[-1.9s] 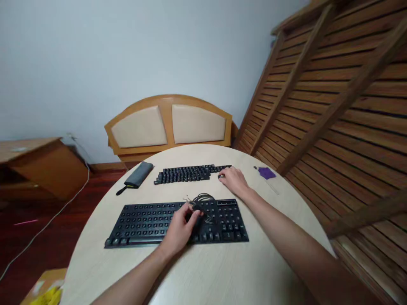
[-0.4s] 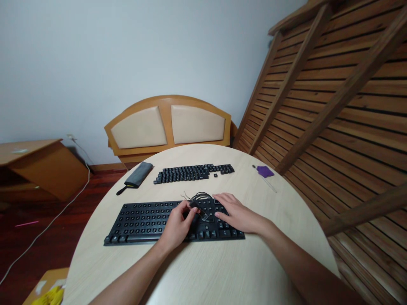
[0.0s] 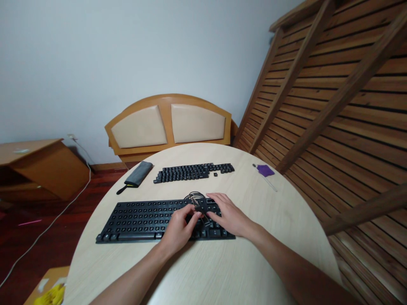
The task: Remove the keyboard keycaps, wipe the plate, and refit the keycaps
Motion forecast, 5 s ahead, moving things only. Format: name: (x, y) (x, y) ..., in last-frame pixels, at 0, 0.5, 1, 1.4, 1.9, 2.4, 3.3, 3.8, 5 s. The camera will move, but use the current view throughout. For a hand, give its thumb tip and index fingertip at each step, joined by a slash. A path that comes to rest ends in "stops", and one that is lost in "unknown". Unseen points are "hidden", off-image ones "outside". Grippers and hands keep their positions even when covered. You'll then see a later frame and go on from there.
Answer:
wire keycap puller: (198, 210) (202, 212) (205, 217) (205, 216) (201, 212) (199, 209) (198, 209) (197, 208) (192, 206)
left hand: (200, 212)/(202, 217) (201, 215)/(202, 220) (206, 222)/(207, 227) (204, 219)/(202, 225) (203, 215)/(202, 221) (201, 211)/(198, 216) (199, 209)/(198, 214) (199, 210)/(199, 214) (198, 207)/(199, 208)
right hand: (210, 213)/(205, 195) (209, 213)/(206, 209) (213, 233)/(208, 227) (210, 232)/(207, 226) (209, 230)/(209, 226) (208, 224)/(207, 221) (204, 226)/(202, 221) (203, 227)/(203, 222) (206, 215)/(205, 210)

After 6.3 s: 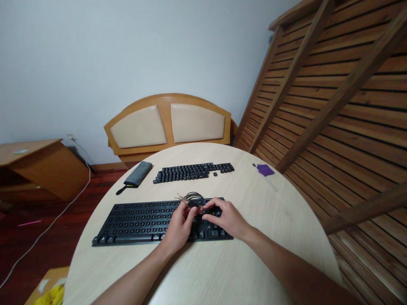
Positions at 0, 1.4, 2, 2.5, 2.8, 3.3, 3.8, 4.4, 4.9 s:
black keycap: (203, 213) (205, 210) (205, 208) (223, 185) (226, 179) (224, 174) stops
left hand: (197, 206)/(198, 208) (200, 208)/(200, 208) (200, 208)/(199, 207) (200, 210)/(202, 212) (200, 210)/(202, 213) (200, 210)/(202, 213) (200, 210)/(202, 212) (200, 211)/(202, 215) (200, 213)/(201, 220)
right hand: (203, 216)/(203, 210) (206, 212)/(203, 207) (208, 211)/(202, 206) (223, 188)/(218, 184) (227, 181)/(222, 179) (226, 176)/(221, 174) (225, 176)/(221, 173) (221, 191)/(219, 189) (216, 241)/(207, 204)

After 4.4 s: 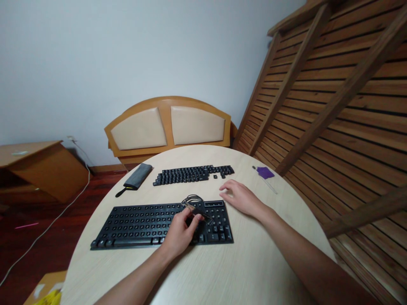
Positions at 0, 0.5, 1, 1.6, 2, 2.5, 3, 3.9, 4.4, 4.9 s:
black keyboard: (163, 225) (158, 227) (154, 227) stops
wire keycap puller: (195, 212) (197, 213) (198, 213) (198, 213) (204, 218) (203, 218) (199, 214) (197, 211) (195, 206) (194, 207)
left hand: (200, 214)/(202, 218) (200, 216)/(201, 223) (197, 213)/(197, 220) (199, 214)/(198, 222) (203, 223)/(207, 227) (203, 224)/(200, 231) (202, 214)/(197, 221) stops
right hand: (221, 193)/(219, 191) (216, 245)/(207, 207) (213, 241)/(208, 227) (213, 234)/(211, 230) (213, 236)/(210, 229) (211, 235)/(208, 229) (208, 230)/(206, 227) (210, 226)/(207, 220) (206, 227)/(200, 221) (206, 222)/(203, 222)

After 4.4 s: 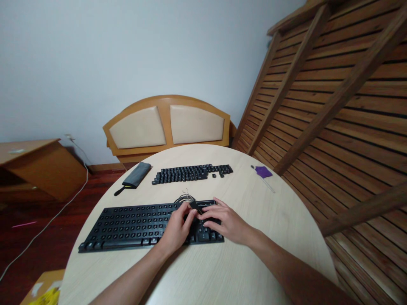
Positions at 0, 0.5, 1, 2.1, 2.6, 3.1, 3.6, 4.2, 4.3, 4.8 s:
wire keycap puller: (193, 205) (193, 205) (192, 206) (193, 206) (193, 206) (193, 206) (198, 213) (199, 213) (202, 214) (204, 216)
black keycap: (202, 220) (202, 220) (203, 221) (228, 176) stops
left hand: (197, 210)/(196, 216) (197, 211)/(195, 216) (198, 210)/(196, 214) (197, 209)/(192, 216) (197, 209)/(193, 216) (197, 209)/(195, 216) (200, 216)/(199, 221) (200, 216)/(200, 221) (200, 217)/(201, 223) (206, 222)/(208, 224)
right hand: (205, 225)/(199, 220) (205, 220)/(201, 220) (204, 226)/(200, 219) (230, 179)/(227, 176) (228, 176)/(225, 173) (229, 178)/(226, 173) (219, 244)/(211, 218) (216, 242)/(211, 224) stops

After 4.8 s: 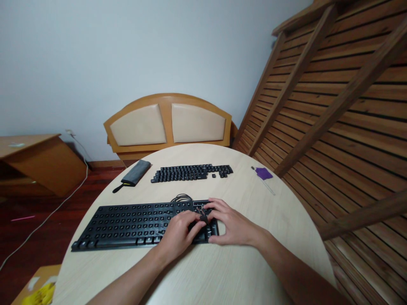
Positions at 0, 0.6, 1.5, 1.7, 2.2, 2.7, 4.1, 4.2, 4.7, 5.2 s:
black keyboard: (147, 225) (147, 225) (147, 225) (147, 225) (147, 225) (147, 225) (147, 225) (147, 225) (145, 225) (138, 229)
wire keycap puller: (203, 216) (203, 216) (197, 210) (197, 210) (196, 211) (196, 212) (197, 212) (197, 213) (198, 212) (201, 214)
black keycap: hidden (207, 226) (204, 220) (204, 221) (227, 189) (232, 178) (229, 175) stops
left hand: (204, 222)/(206, 224) (202, 220)/(202, 226) (200, 212)/(196, 219) (199, 212)/(195, 220) (198, 212)/(194, 220) (198, 212)/(194, 219) (199, 212)/(196, 220) (199, 212)/(195, 220) (199, 214)/(196, 220) (201, 219)/(201, 225)
right hand: (211, 242)/(207, 225) (209, 233)/(208, 227) (203, 227)/(203, 223) (203, 228)/(203, 223) (227, 192)/(225, 188) (232, 180)/(231, 178) (232, 181)/(231, 172) (229, 185)/(227, 177) (215, 246)/(212, 224) (208, 249)/(207, 226)

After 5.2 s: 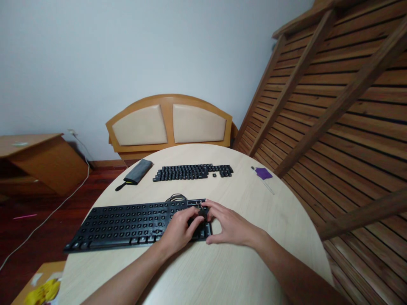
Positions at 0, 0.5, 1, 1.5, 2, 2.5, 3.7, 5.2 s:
long black keycap: hidden hidden (209, 219) (209, 219) (209, 220) (209, 219) (229, 193) (233, 175)
left hand: (201, 217)/(202, 223) (201, 212)/(196, 218) stops
right hand: (208, 246)/(208, 223) (208, 241)/(210, 227) (209, 238)/(209, 226) (210, 238)/(208, 225) (210, 238)/(208, 226) (211, 237)/(208, 225) (229, 197)/(229, 190) (236, 179)/(234, 170)

